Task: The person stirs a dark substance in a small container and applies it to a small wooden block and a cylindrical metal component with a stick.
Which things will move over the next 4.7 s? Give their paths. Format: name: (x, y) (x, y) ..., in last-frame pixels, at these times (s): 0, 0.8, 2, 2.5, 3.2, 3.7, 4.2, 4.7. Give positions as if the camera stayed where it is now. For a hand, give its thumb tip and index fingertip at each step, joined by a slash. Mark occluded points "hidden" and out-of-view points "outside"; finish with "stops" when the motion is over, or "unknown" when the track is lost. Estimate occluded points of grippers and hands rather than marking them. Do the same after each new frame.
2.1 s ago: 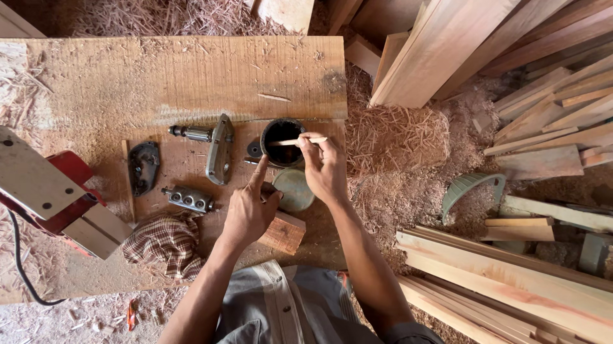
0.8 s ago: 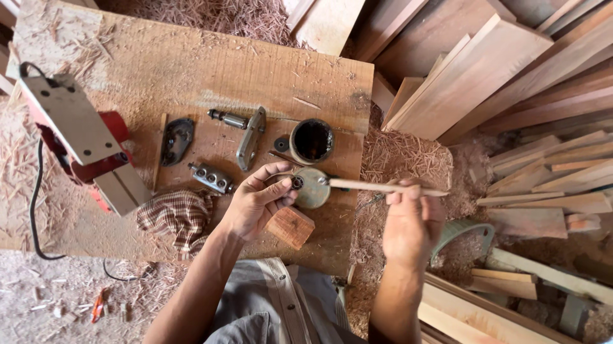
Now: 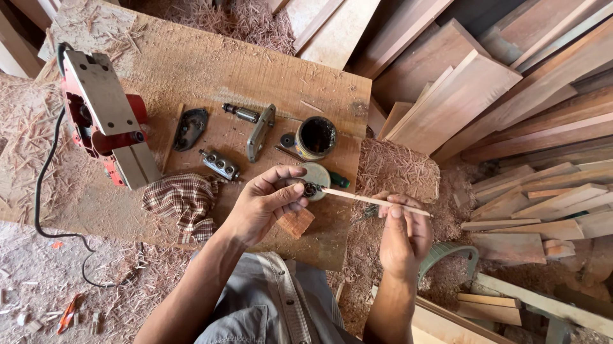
thin wooden stick: (374, 201) (385, 234) (388, 232) (401, 225) (386, 221) (389, 227) (391, 234) (396, 244)
small metal ball bearing: (309, 189) (321, 203) (320, 205) (323, 202) (324, 206) (327, 202) stops
left hand: (295, 188)/(302, 173) (305, 196)/(309, 193) (307, 204)/(310, 196) (311, 199)/(314, 193) (313, 197)/(322, 190) (320, 215)/(326, 194) (320, 209)/(327, 192) (319, 206)/(326, 193)
right hand: (395, 212)/(394, 201) (400, 247)/(402, 241) (406, 241)/(409, 235) (428, 234)/(425, 229) (409, 233)/(409, 222) (410, 241)/(413, 229) (410, 251)/(414, 241) (410, 259)/(413, 252)

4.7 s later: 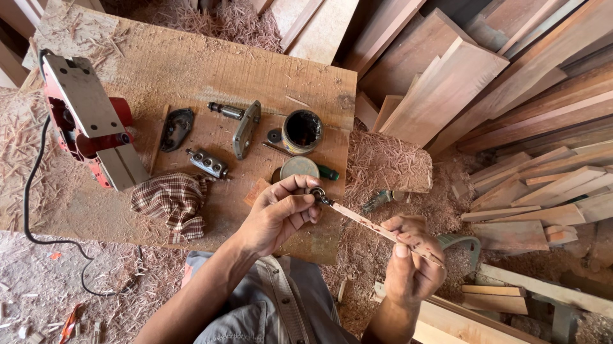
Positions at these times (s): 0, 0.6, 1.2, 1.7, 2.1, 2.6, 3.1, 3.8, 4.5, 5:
thin wooden stick: (385, 232) (388, 224) (388, 221) (382, 217) (387, 223) (391, 216) (382, 212) (384, 211) (397, 219) (388, 227)
small metal ball bearing: (317, 195) (317, 198) (318, 196) (320, 200) (318, 205) stops
left hand: (306, 198)/(313, 185) (310, 204)/(315, 189) (310, 204)/(316, 188) (308, 205)/(317, 191) (307, 206)/(311, 194) (312, 209)/(316, 197) stops
right hand: (399, 247)/(402, 240) (407, 237)/(411, 231) (414, 233)/(411, 227) (404, 231)/(405, 220) (407, 235)/(409, 227) (420, 226)/(414, 217) (410, 214)/(407, 210) (414, 220)/(410, 213) (425, 224)/(422, 220) (405, 238)/(408, 226)

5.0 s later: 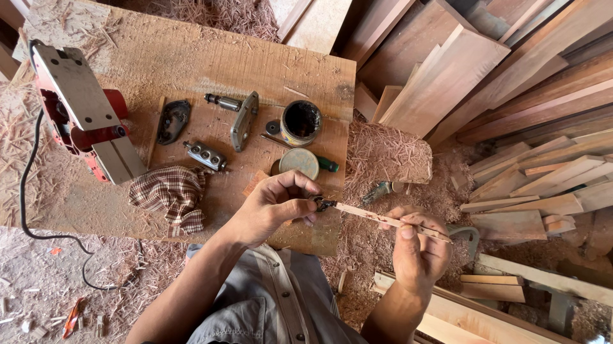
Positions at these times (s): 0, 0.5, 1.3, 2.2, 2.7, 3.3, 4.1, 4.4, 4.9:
left hand: (310, 206)/(315, 194) (309, 202)/(313, 192) (308, 208)/(314, 196) (308, 216)/(315, 201) (309, 214)/(312, 201) (305, 208)/(307, 197) (303, 204)/(302, 192) stops

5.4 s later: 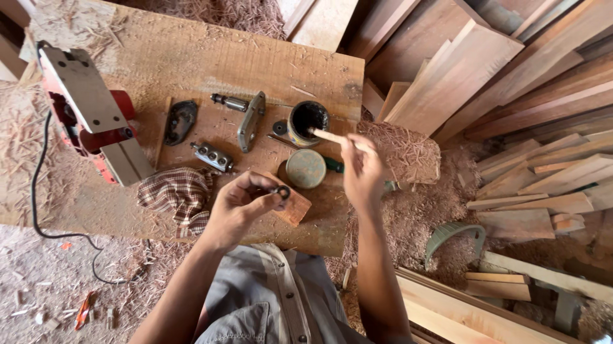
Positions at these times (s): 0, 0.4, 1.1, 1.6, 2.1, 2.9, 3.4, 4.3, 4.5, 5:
thin wooden stick: (341, 140) (319, 133) stops
small metal ball bearing: (283, 193) (230, 186) (210, 197) (211, 197) (199, 206) (201, 190) (233, 183) (242, 183) (241, 181) (248, 184)
small bearing seal ring: hidden hidden hidden hidden hidden (209, 173) (236, 183) (240, 182) (239, 181) (250, 184)
left hand: (274, 197)/(272, 191) (218, 194)/(218, 187) (201, 203)/(201, 195) (200, 204)/(202, 197) (190, 215)/(189, 207) (193, 197)/(192, 188) (222, 189)/(225, 176) (232, 190)/(236, 177) (230, 187)/(235, 175) (237, 188)/(241, 177)
right hand: (347, 142)/(348, 136) (328, 144)/(373, 124) (280, 185)/(283, 171) (254, 187)/(255, 178) (198, 150)/(202, 140) (212, 170)/(207, 161) (247, 190)/(239, 182) (247, 193)/(238, 180) (253, 194)/(242, 178) (263, 186)/(260, 191)

